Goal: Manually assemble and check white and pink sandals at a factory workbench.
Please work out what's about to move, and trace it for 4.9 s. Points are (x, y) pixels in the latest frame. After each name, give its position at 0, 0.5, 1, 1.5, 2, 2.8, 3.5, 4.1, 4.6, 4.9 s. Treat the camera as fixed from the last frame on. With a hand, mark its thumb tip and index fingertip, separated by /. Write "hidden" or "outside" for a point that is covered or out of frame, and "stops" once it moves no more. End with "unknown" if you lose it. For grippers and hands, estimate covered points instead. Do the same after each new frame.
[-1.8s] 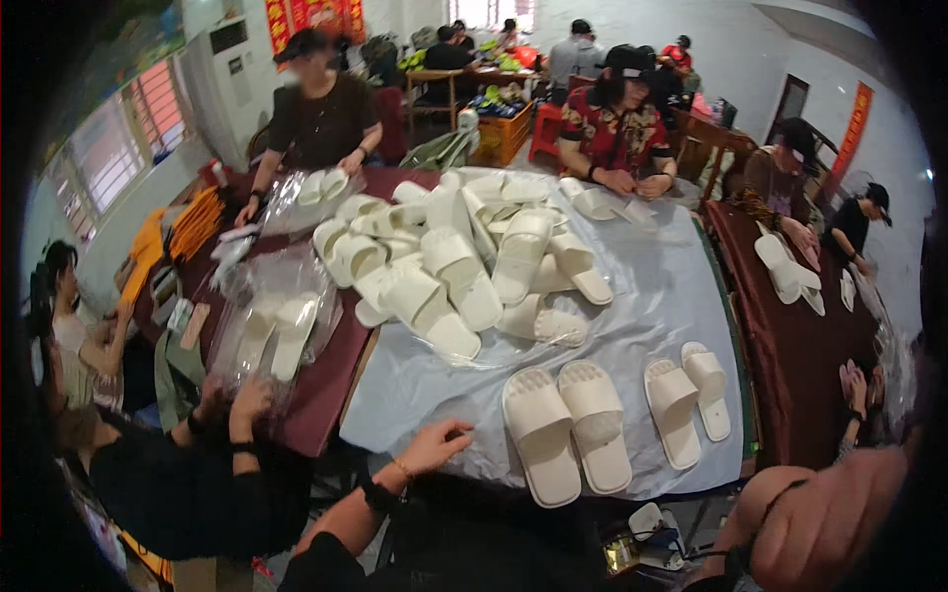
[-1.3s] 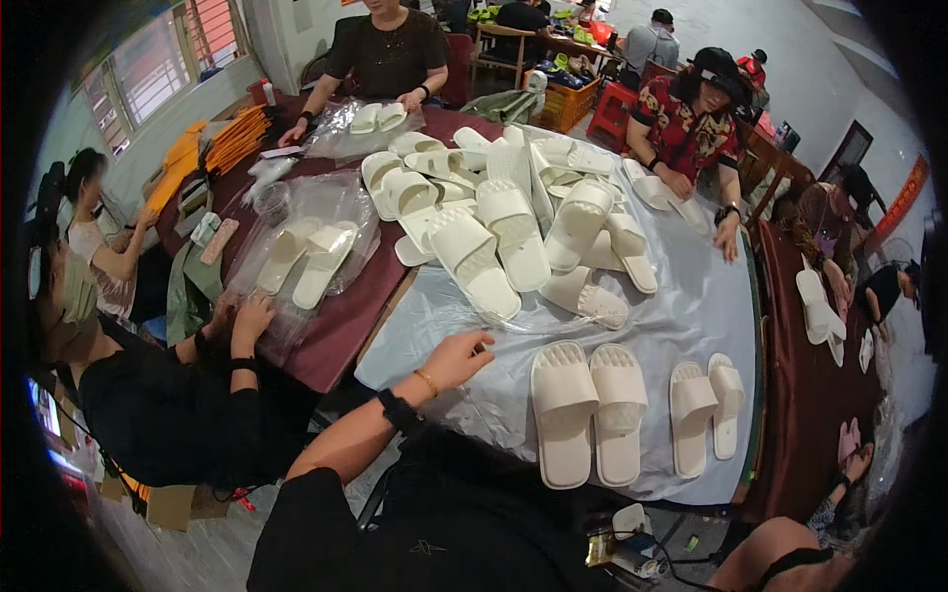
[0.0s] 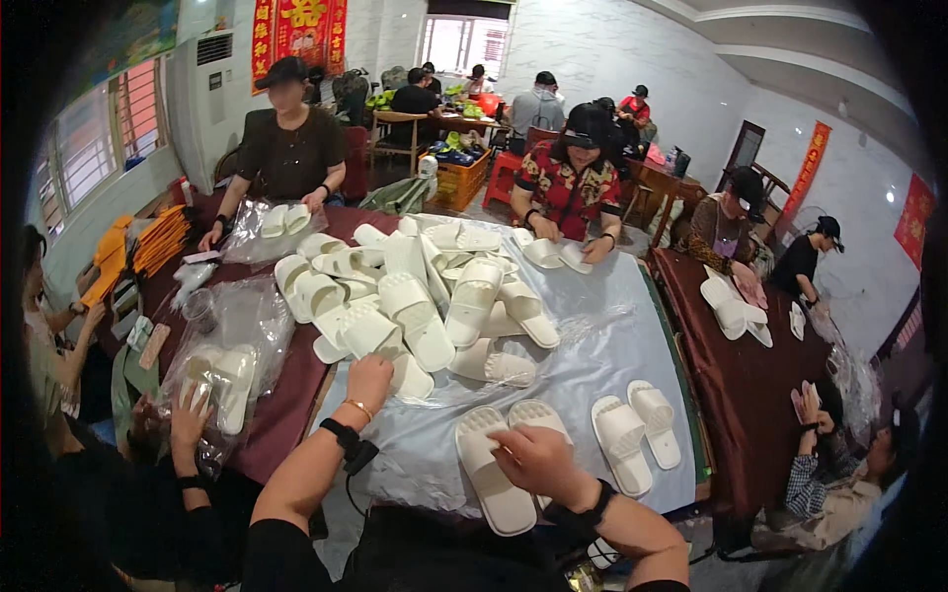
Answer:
white slide sandal: (542, 432) (542, 432) (542, 432) (542, 432) (542, 432) (542, 432) (542, 432) (547, 456) (544, 454) (540, 460)
thin clear plastic tie: hidden (431, 396) (446, 400) (502, 384) (632, 384) (487, 449) hidden hidden hidden hidden
left hand: (387, 375)/(387, 375) (427, 405)/(428, 402) (427, 407)/(417, 377) (431, 413)/(426, 412) (421, 408)/(419, 410) (466, 433)/(463, 434) (473, 410)/(470, 395) (505, 412)/(502, 412) (515, 413)/(513, 412) (513, 423)/(511, 423)
right hand: (498, 454)/(494, 437) (433, 409)/(433, 400) (471, 384)/(466, 383) (521, 373)/(520, 373) (655, 371)/(650, 377) (518, 472)/(519, 474) (510, 479)/(513, 482) (544, 481)/(544, 481) (527, 468)/(528, 463) (522, 478)/(522, 475)

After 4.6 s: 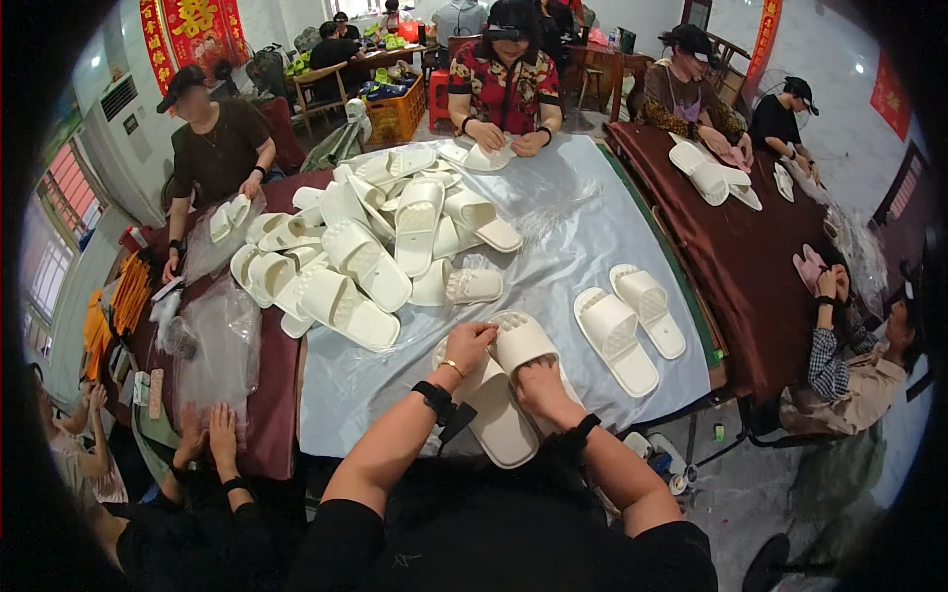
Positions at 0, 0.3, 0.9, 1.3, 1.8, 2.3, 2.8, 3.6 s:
white slide sandal: (535, 367) (532, 375) (533, 374) (531, 376) (530, 398) stops
right hand: (522, 385)/(523, 379) (519, 397)/(520, 394) (505, 402)/(506, 375) (535, 394)/(528, 379) (494, 342)/(489, 328) (500, 335)/(496, 333) (499, 334)/(494, 332) (500, 337)/(500, 336)

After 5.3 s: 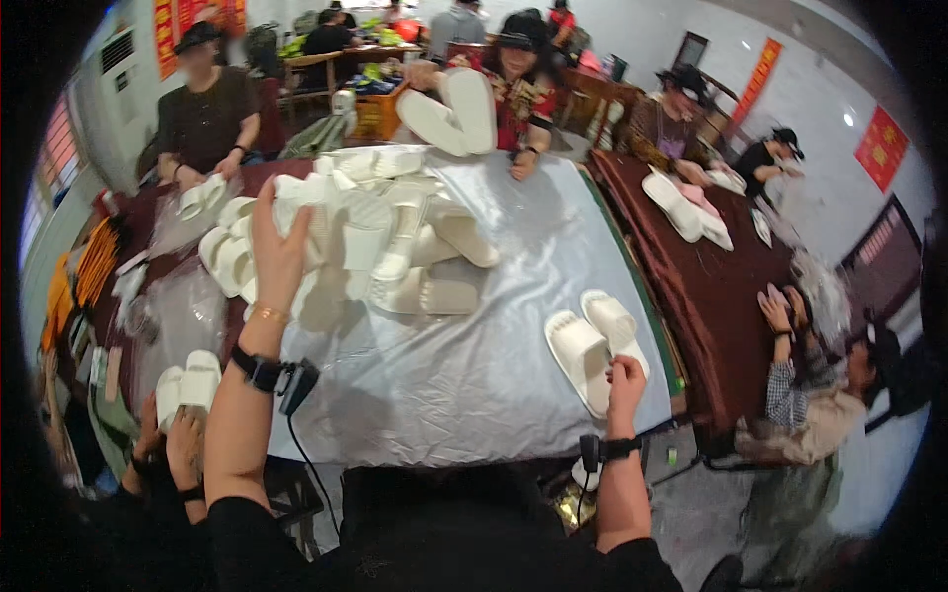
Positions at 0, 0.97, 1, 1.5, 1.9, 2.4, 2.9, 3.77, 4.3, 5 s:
white slide sandal: (304, 222) (321, 206) stops
white slide sandal: (329, 210) (368, 172) stops
white slide sandal: (581, 361) (490, 400) (481, 401) (456, 411) (454, 414) (454, 414) (454, 414) (458, 409) (466, 406) (458, 409)
white slide sandal: (615, 329) (529, 364) (522, 366) (503, 379) (503, 390) (503, 390) (503, 390) (503, 390) (513, 380) (510, 387)
thin clear plastic tie: hidden hidden hidden hidden (359, 290) (442, 375) (470, 404) (492, 402) hidden hidden
left hand: (308, 210)/(280, 183) (381, 339)/(375, 338) (381, 338)/(375, 338) (376, 335)/(371, 336) (365, 311)/(362, 311) (439, 379)/(435, 378) (425, 412)/(432, 403) (464, 425)/(465, 422) (470, 426)/(476, 408) (416, 361)/(410, 362)
right hand: (618, 363)/(616, 358) (518, 381)/(528, 382) (511, 383)/(520, 385) (482, 394)/(500, 401) (507, 387)/(519, 390) (451, 382)/(445, 368) (518, 394)/(507, 401) (511, 394)/(504, 398) (502, 416)/(497, 399) (493, 408)/(498, 395)

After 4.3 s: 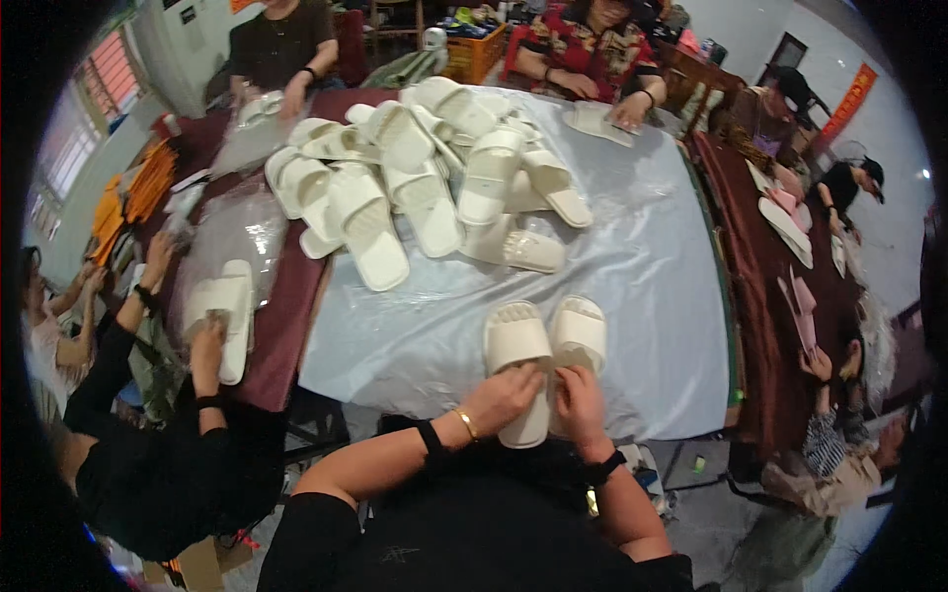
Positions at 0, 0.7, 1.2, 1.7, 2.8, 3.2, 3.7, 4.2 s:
white slide sandal: (576, 352) (570, 359) (559, 378) stops
left hand: (519, 393)/(530, 375) (473, 314)/(465, 314) (477, 321)/(463, 328) (484, 308)/(470, 322) (524, 394)/(521, 387) (528, 377)/(526, 375) (525, 384)/(521, 382) (525, 387)/(522, 382)
right hand: (554, 387)/(553, 369) (547, 377)/(555, 365) (594, 340)/(595, 338) (579, 298)/(590, 306) (582, 295)/(583, 297) (560, 294)/(561, 292) (529, 315)/(529, 316) (529, 307)/(529, 310)

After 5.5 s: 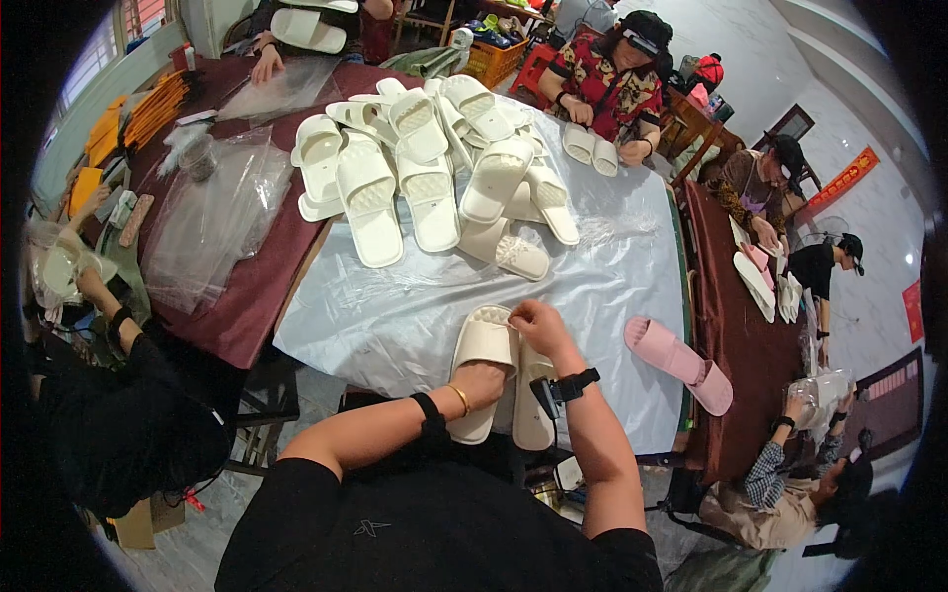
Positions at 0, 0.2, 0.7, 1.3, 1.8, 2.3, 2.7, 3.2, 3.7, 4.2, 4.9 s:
white slide sandal: (481, 371) (481, 371) (477, 375) (470, 370) (468, 375) (468, 374) (476, 374) (477, 391) stops
left hand: (499, 382)/(496, 378) (499, 381)/(496, 381) (497, 385)/(498, 379) (489, 387)/(482, 380) (487, 394)/(488, 371) (488, 391)/(491, 367) (497, 385)/(499, 369) (512, 338)/(513, 317) (495, 311)/(495, 309) (495, 314)/(499, 313) (501, 319)/(501, 317)

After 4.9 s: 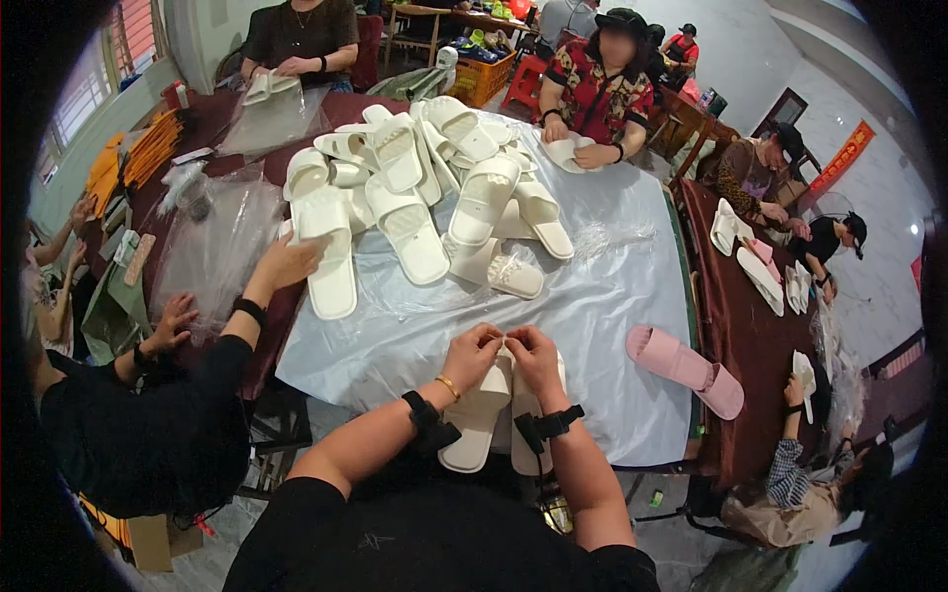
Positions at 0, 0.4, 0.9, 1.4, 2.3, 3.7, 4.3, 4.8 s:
pink slide sandal: (668, 358) (668, 358) (668, 358) (668, 358) (668, 358) (668, 358) (639, 353) (549, 360)
pink slide sandal: (720, 392) (720, 392) (720, 392) (720, 392) (720, 392) (720, 392) (720, 392) (686, 383)
left hand: (498, 340)/(499, 337) (509, 341)/(509, 337) (517, 340)/(516, 339) (509, 336)/(507, 334) (485, 335)/(477, 310) (445, 347)/(448, 325) (426, 313)/(425, 298) (423, 339)/(422, 336)
right hand: (510, 341)/(510, 337) (524, 342)/(523, 331) (525, 340)/(527, 331) (518, 337)/(520, 326) (520, 373)/(533, 339) (584, 332)/(590, 316) (636, 372)/(644, 371) (651, 372)/(656, 366)

